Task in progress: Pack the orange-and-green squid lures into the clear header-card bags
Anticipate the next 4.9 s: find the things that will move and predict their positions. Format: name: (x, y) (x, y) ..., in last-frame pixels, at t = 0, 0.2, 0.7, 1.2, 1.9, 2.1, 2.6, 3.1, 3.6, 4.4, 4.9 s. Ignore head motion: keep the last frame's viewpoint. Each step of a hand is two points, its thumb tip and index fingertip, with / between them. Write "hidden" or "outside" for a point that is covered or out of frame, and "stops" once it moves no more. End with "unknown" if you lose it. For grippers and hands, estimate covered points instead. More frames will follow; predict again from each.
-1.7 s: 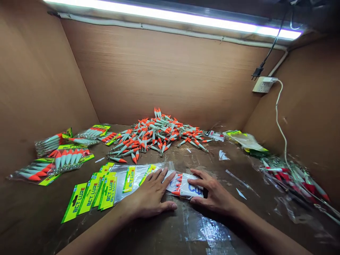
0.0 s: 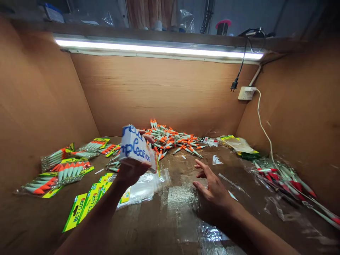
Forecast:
white cardboard sleeve with blue lettering: (137, 147) (151, 148) (161, 165) (190, 146) (201, 176) stops
clear bag with yellow header card: (152, 161) (163, 172) (162, 200) (160, 196) (172, 184) (172, 180) (174, 179) (170, 178) (164, 189) (174, 188) (174, 188)
left hand: (154, 160)/(155, 143) (161, 159)/(165, 150) (157, 164)/(176, 161) (148, 151)/(170, 150) (170, 161)/(172, 162) (176, 170)/(175, 170) (176, 170)/(173, 171) (169, 155)/(173, 156) (172, 163)/(175, 170) (175, 160)/(178, 160) (175, 161)/(178, 162)
right hand: (197, 181)/(197, 161) (196, 182)/(195, 162) (168, 159)/(165, 142) (198, 136)/(198, 128) (174, 156)/(177, 160) (175, 153)/(178, 157) (178, 150)/(181, 154) (175, 149)/(173, 147) (172, 159)/(172, 162) (193, 157)/(187, 156) (216, 146)/(213, 140)

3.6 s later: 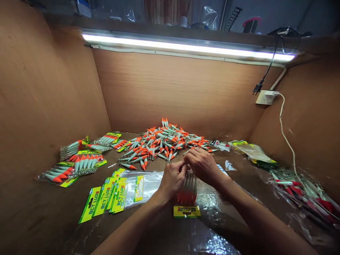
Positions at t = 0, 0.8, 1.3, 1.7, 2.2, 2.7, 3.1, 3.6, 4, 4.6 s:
white cardboard sleeve with blue lettering: (222, 170) (222, 170) (222, 170) (222, 170) (222, 170) (222, 170) (222, 170) (222, 170) (223, 178) (198, 198)
clear bag with yellow header card: (186, 193) (194, 193) (193, 193) (196, 200) (193, 210) (192, 217) (191, 217) (189, 219) (151, 176) (97, 145)
left hand: (189, 165)/(191, 172) (192, 163)/(193, 162) (191, 163)/(193, 164) (197, 173)/(198, 173) (193, 184)/(192, 181) (192, 202)/(197, 189) (187, 220)/(194, 189) (195, 203)/(191, 188) (152, 162)/(149, 155) (186, 212)/(196, 174)
right hand: (188, 161)/(188, 164) (211, 161)/(202, 159) (237, 151)/(233, 145) (202, 176)/(201, 177) (199, 181)/(196, 182) (201, 193)/(194, 192) (214, 207)/(200, 200) (220, 214)/(207, 210) (223, 186)/(224, 168) (199, 177)/(197, 187)

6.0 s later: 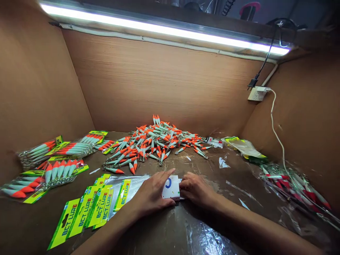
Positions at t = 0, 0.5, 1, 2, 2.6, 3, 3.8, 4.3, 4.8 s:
white cardboard sleeve with blue lettering: (171, 187) (175, 189) (174, 187) (177, 188) (175, 188) (176, 188) (175, 189) (176, 179) (179, 184)
orange-and-green squid lure: (185, 184) (180, 195) (182, 194) (184, 196) (183, 195) (184, 195) (184, 195) (185, 188) (188, 193)
orange-and-green squid lure: hidden hidden (199, 148) (184, 190) (183, 189) (184, 190) (184, 191) (185, 184) (188, 189)
orange-and-green squid lure: hidden hidden hidden hidden (211, 144) (185, 180) (182, 184) (184, 179) (188, 184)
orange-and-green squid lure: hidden hidden hidden (198, 149) (198, 149) (198, 149) (196, 146) (197, 160) (188, 176)
left hand: (173, 203)/(176, 170) (170, 208)/(176, 171) (170, 203)/(176, 172) (171, 205)/(176, 171) (171, 205)/(176, 171) (172, 204)/(176, 171) (171, 206)/(176, 171) (171, 194)/(175, 163) (173, 199)/(178, 165)
right hand: (180, 191)/(183, 194) (194, 151)/(193, 150) (203, 154)/(201, 154) (190, 169)/(189, 169) (210, 148)/(205, 140) (190, 182)/(187, 179) (192, 147)/(193, 143) (206, 159)/(205, 158) (186, 176)/(185, 174)

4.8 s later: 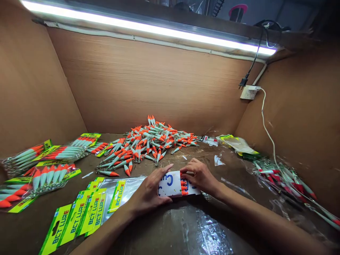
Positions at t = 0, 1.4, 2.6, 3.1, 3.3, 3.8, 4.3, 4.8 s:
white cardboard sleeve with blue lettering: (174, 184) (174, 188) (174, 187) (181, 194) (198, 186) (199, 183) (199, 181) (197, 186)
clear bag with yellow header card: hidden hidden (129, 192) (140, 201) (141, 199) (154, 201) (153, 203) (153, 204)
orange-and-green squid lure: (177, 149) (178, 154) (182, 177) hidden hidden hidden hidden hidden
left hand: (169, 200)/(173, 165) (170, 202)/(174, 176) (172, 203)/(174, 177) (146, 196)/(146, 181) (147, 193)/(144, 186) (161, 186)/(160, 186) (161, 191)/(160, 189) (161, 193)/(155, 197)
right hand: (182, 176)/(180, 173) (185, 155)/(182, 154) (182, 176)/(178, 177) (191, 200)/(172, 188) (208, 188)/(195, 194) (178, 183)/(177, 178) (208, 195)/(202, 168) (215, 196)/(196, 174)

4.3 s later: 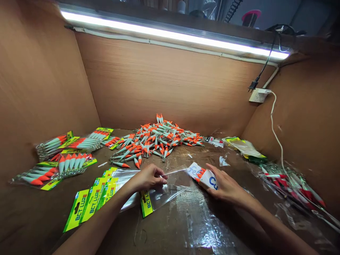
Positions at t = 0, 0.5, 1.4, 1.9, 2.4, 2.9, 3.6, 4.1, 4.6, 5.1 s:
white cardboard sleeve with blue lettering: (204, 178) (203, 182) (202, 190) (201, 193) (199, 193) (197, 194) (197, 194) (198, 194) (196, 194) (192, 189)
clear bag with yellow header card: (162, 192) (162, 193) (165, 192) (166, 189) (167, 190) (169, 190) (163, 188) (164, 187) (167, 185) (173, 187)
left hand: (169, 183)/(167, 182) (168, 185)/(162, 188) (192, 213)/(181, 192) (176, 198)/(175, 189) (175, 200)/(176, 185) (177, 202)/(179, 184) (183, 195)/(179, 192) (185, 193)/(182, 188) (193, 196)/(192, 184) (176, 200)/(178, 180)
right hand: (212, 191)/(207, 166) (219, 192)/(202, 171) (216, 202)/(198, 179) (218, 204)/(198, 181) (216, 203)/(195, 181) (210, 207)/(193, 184) (205, 210)/(194, 176) (204, 209)/(196, 174) (201, 209)/(191, 189) (199, 203)/(189, 184)

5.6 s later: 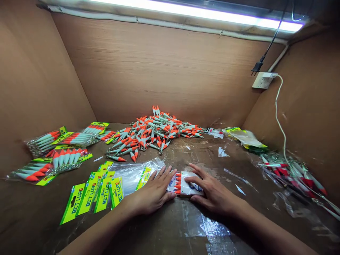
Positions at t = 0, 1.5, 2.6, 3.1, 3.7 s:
white cardboard sleeve with blue lettering: (188, 183) (190, 150) (162, 151) (169, 155) (206, 153)
clear bag with yellow header card: (167, 181) (171, 173) (164, 169) (176, 190) (174, 191)
left hand: (175, 195)/(178, 172) (200, 169)/(194, 146) (175, 165)/(173, 144) (163, 153)/(180, 150) (151, 142)/(172, 140)
right hand: (195, 199)/(187, 183) (216, 174)/(222, 151) (203, 168)/(203, 152) (176, 146)/(170, 126) (205, 139)/(212, 126)

